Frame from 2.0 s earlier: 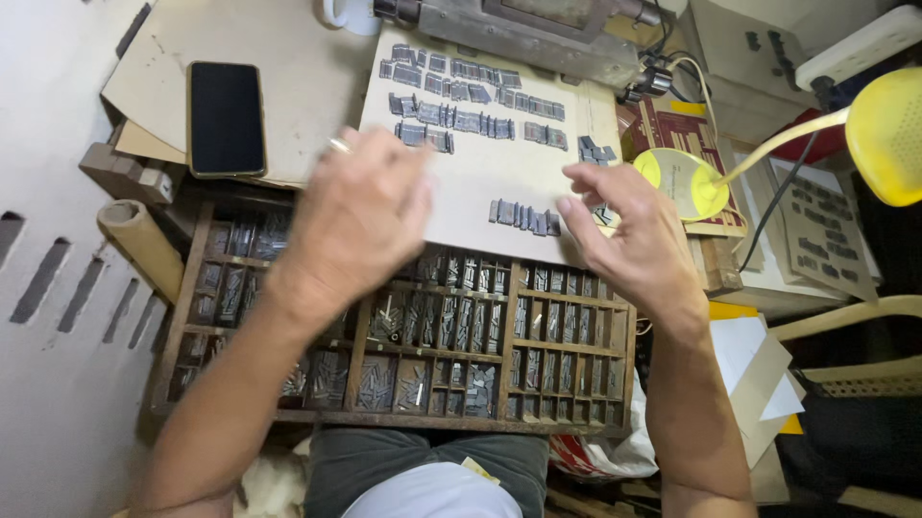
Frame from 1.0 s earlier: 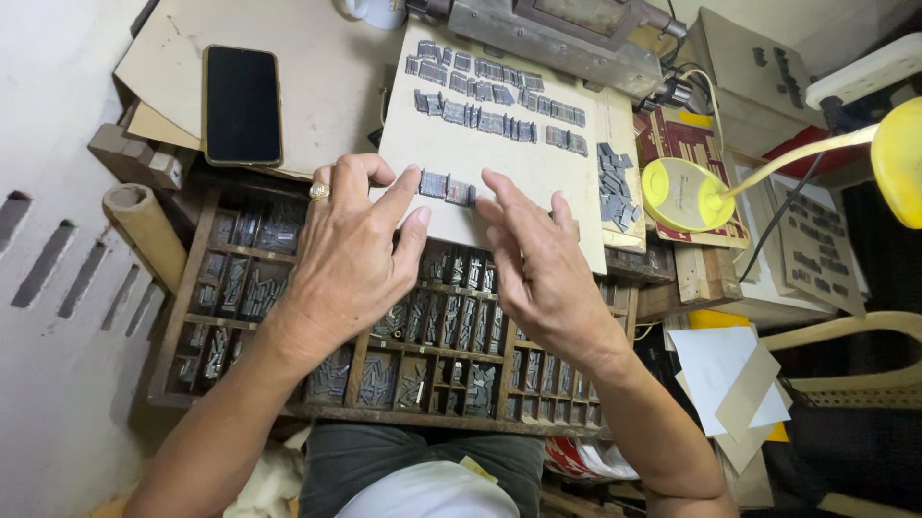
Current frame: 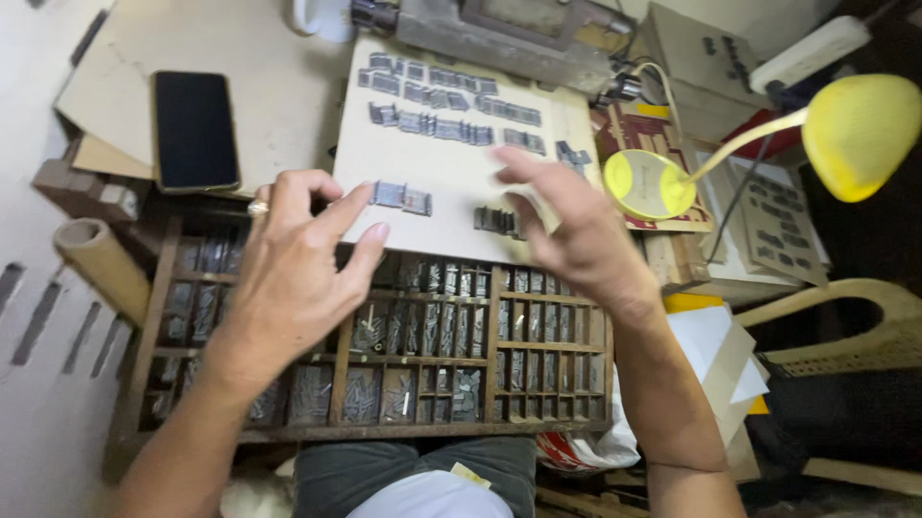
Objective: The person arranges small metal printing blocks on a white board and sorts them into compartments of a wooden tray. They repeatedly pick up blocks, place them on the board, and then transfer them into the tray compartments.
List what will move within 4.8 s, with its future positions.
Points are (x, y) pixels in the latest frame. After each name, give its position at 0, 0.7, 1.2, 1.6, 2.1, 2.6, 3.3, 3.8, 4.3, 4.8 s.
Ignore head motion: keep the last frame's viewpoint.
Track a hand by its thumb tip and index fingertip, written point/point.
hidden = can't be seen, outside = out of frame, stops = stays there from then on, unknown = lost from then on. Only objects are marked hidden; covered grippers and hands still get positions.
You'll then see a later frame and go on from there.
small group of metal type: (524, 141) (525, 143) (529, 189) stops
ridged row of metal type: (431, 125) (431, 125) (431, 125) (431, 125) (429, 127) (433, 130) (426, 164) (427, 172) stops
left hand: (383, 237)/(371, 186) (486, 142)/(486, 132) (497, 190)/(495, 189) (440, 100)/(469, 85) (355, 131)/(368, 130) (368, 127)/(358, 125) (380, 145)/(372, 177) (381, 128)/(398, 107) (358, 104)/(372, 77) (354, 101)/(397, 88)
right hand: (514, 204)/(497, 153) (543, 156)/(525, 133) (546, 202)/(534, 193) (550, 173)/(541, 140) (496, 147)/(480, 107) (488, 149)/(474, 117) (472, 180)/(460, 163) (559, 120)/(544, 132) (528, 127)/(521, 108) (516, 126)/(500, 98)

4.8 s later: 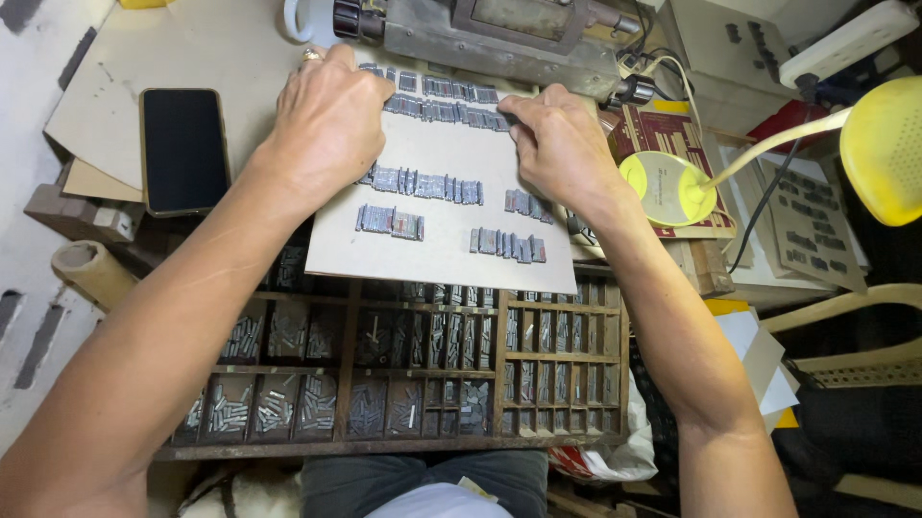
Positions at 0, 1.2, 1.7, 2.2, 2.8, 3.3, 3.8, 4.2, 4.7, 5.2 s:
long row of metal type: (447, 112) (441, 145) (441, 145) (441, 145) (441, 145) (441, 145) (441, 145) (441, 145) (441, 145) hidden
medium row of metal type: (429, 86) (440, 91) (459, 121) (453, 120) (453, 120) (453, 120) (453, 120) (453, 120) (453, 120) hidden
small bunch of metal type: hidden hidden hidden (524, 162) (537, 165) (605, 145) (535, 408) (471, 428) (440, 440) (470, 421)
left hand: (346, 110)/(392, 94) (369, 122)/(389, 114) (360, 145)/(406, 126) (268, 226)/(285, 187) (280, 361)/(286, 330) (239, 198)/(173, 147) (227, 148)/(182, 121) (347, 364)/(354, 373) (414, 452)/(427, 448) (468, 422)/(481, 407)
right hand: (518, 130)/(501, 101) (519, 143)/(482, 102) (533, 152)/(515, 111) (519, 170)/(515, 155) (535, 174)/(534, 161) (615, 160)/(612, 143) (544, 411)/(545, 406) (473, 435)/(477, 436) (443, 447)/(450, 440) (473, 427)/(480, 411)

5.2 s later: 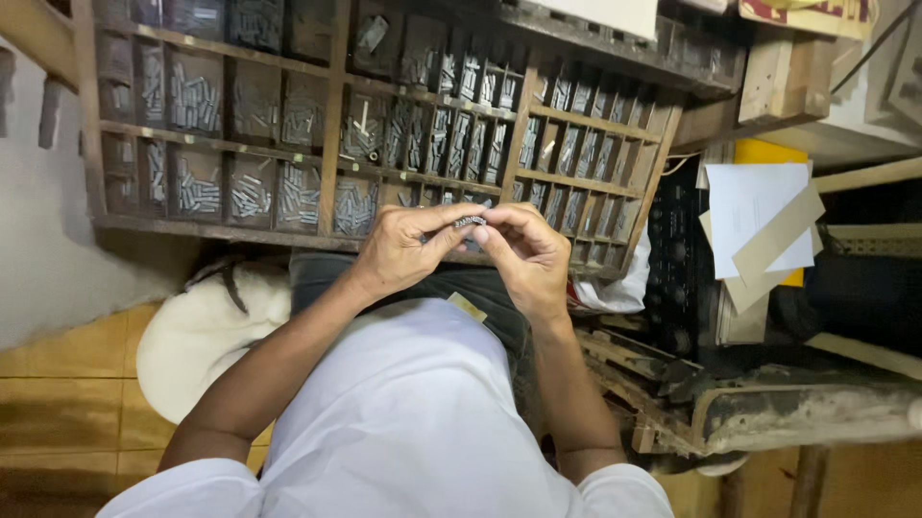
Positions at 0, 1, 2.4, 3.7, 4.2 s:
small bunch of metal type: (470, 223) (447, 216) (484, 219) (476, 228) (449, 217)
left hand: (467, 224)/(485, 209) (450, 224)/(460, 211) (483, 217)/(498, 204) (474, 229)/(488, 223) (454, 223)/(464, 216)
right hand: (472, 231)/(483, 215) (511, 242)/(516, 233) (488, 229)/(496, 209) (488, 233)/(491, 227) (633, 119)/(636, 119)

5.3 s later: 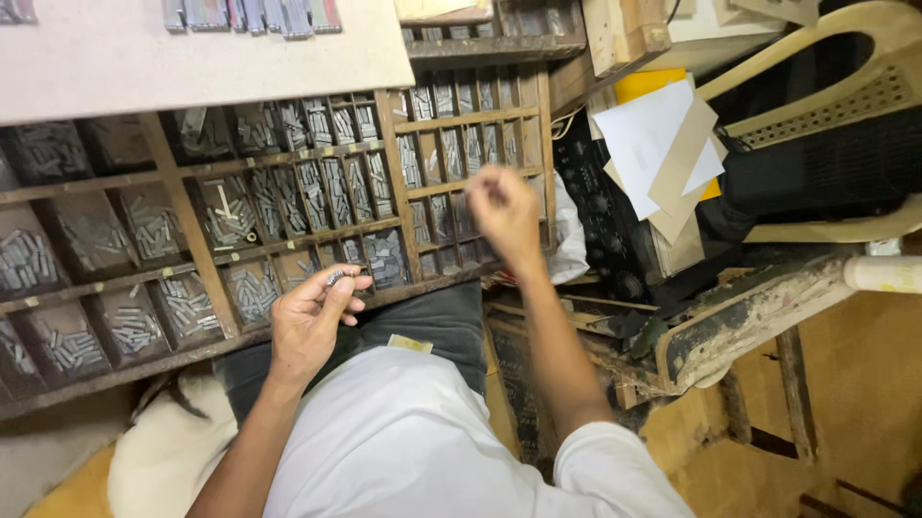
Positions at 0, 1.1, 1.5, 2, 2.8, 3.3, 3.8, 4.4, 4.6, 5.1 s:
small bunch of metal type: (336, 278) (329, 270) (319, 274) (326, 279) (284, 294) (296, 286) (297, 291) (305, 291) (295, 305) (231, 338)
left hand: (349, 281)/(357, 270) (338, 274)/(347, 256) (323, 283)/(332, 259) (324, 280)/(333, 257) (292, 295)/(302, 279) (310, 287)/(320, 271) (311, 292)/(320, 273) (318, 293)/(327, 275) (302, 300)/(310, 279) (239, 339)/(241, 307)
right hand: (467, 185)/(466, 185) (373, 228)/(373, 220) (368, 152)/(375, 127) (330, 284)/(327, 265) (470, 104)/(470, 100) (454, 184)/(472, 165) (451, 189)/(457, 175) (444, 232)/(465, 219) (396, 223)/(398, 212) (85, 224)/(84, 228)

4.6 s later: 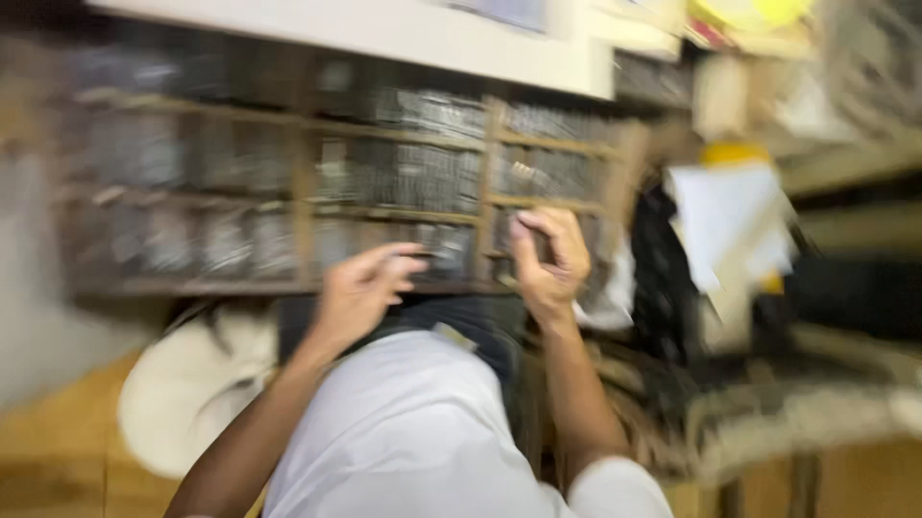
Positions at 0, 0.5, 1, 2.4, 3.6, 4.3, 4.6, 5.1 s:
small bunch of metal type: (395, 265) (351, 271) (353, 248) (397, 264) (433, 282) (430, 281) (446, 277) (444, 271)
left hand: (404, 262)/(413, 247) (358, 274)/(369, 247) (356, 247)/(373, 226) (407, 272)/(417, 252) (437, 285)/(450, 260) (446, 283)/(458, 263) (452, 282)/(466, 262) (436, 285)/(452, 254)
right hand: (515, 224)/(522, 215) (271, 134)/(266, 136) (389, 244)/(390, 229) (584, 264)/(587, 257) (433, 286)/(435, 276) (604, 250)/(601, 248) (629, 200)/(636, 196) (449, 271)/(450, 266)

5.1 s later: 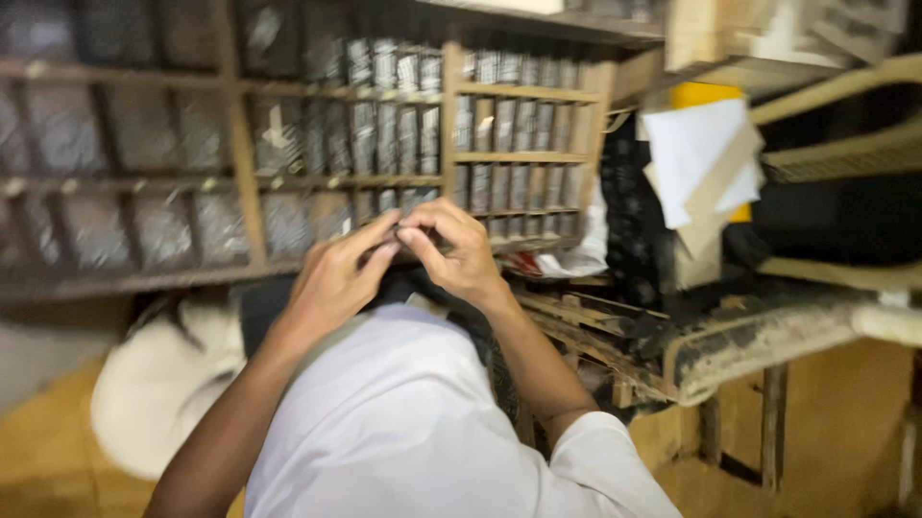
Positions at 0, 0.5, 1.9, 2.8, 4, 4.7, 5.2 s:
small bunch of metal type: hidden hidden outside outside (381, 190) (388, 216) (380, 216)
left hand: (389, 248)/(401, 212) (325, 261)/(322, 223) (328, 249)/(326, 221) (327, 252)/(328, 224) (337, 248)/(373, 190) (378, 219)/(390, 192) (378, 216)/(388, 201)
right hand: (399, 230)/(400, 225) (581, 136)/(584, 129) outside outside (386, 232)/(392, 210) (397, 222)/(403, 200) (395, 219)/(399, 198)

